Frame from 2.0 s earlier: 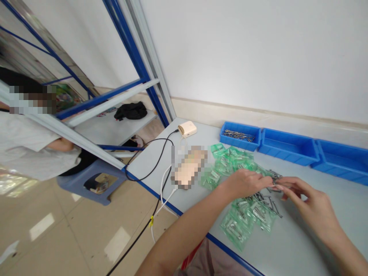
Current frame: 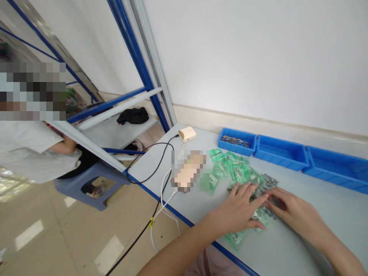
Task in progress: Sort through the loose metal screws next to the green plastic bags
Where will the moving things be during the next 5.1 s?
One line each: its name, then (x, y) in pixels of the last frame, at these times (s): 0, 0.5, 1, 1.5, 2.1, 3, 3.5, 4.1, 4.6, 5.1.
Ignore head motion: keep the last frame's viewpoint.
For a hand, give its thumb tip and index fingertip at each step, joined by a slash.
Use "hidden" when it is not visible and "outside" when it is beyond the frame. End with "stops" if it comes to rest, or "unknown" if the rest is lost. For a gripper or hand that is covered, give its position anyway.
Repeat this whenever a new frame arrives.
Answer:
small metal screw: hidden hidden hidden hidden hidden (260, 194) (268, 188) stops
left hand: (271, 231)/(269, 195) (236, 199)/(237, 181) (167, 187)/(168, 179) (169, 189)/(173, 177) (174, 195)/(178, 178) (179, 185)/(183, 171) (262, 193)/(261, 191) (263, 187)/(264, 187) (269, 191)/(262, 187) (268, 188)/(260, 186)
right hand: (265, 200)/(263, 197) (259, 200)/(256, 200) (262, 198)/(262, 201) (261, 217)/(258, 211) (258, 207)/(261, 210) (262, 196)/(259, 195) (270, 190)/(271, 187) (269, 189)/(272, 186) (274, 192)/(275, 191) (270, 192)/(272, 189)

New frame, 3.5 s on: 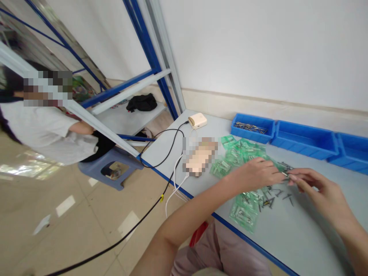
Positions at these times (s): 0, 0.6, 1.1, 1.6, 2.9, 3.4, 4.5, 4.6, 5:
left hand: (280, 180)/(278, 178) (281, 174)/(281, 174) (288, 178)/(278, 174) (286, 175)/(276, 173) (284, 175)/(281, 170) (285, 177)/(279, 171) (278, 173)/(288, 170) (277, 172)/(290, 169) (285, 178)/(282, 172)
right hand: (289, 177)/(288, 175) (287, 177)/(290, 173) (294, 179)/(293, 179) (289, 180)/(290, 177) (292, 178)/(290, 177) (294, 178)/(292, 176) (296, 178)/(292, 181) (295, 178)/(291, 183) (293, 180)/(292, 180)

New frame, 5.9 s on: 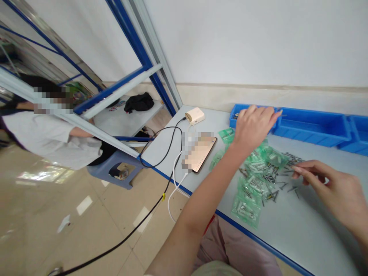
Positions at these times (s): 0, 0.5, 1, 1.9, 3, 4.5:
long thin metal screw: hidden (274, 142) (274, 142) (286, 133) hidden hidden
left hand: (281, 115)/(266, 119) (225, 130)/(227, 125) (186, 164)/(188, 153) (192, 157)/(197, 147) (178, 169)/(187, 158) (184, 153)/(191, 151)
right hand: (297, 172)/(294, 170) (289, 173)/(285, 171) (289, 146)/(287, 141) (291, 136)/(288, 135) (286, 188)/(280, 183) (283, 186)/(277, 176)

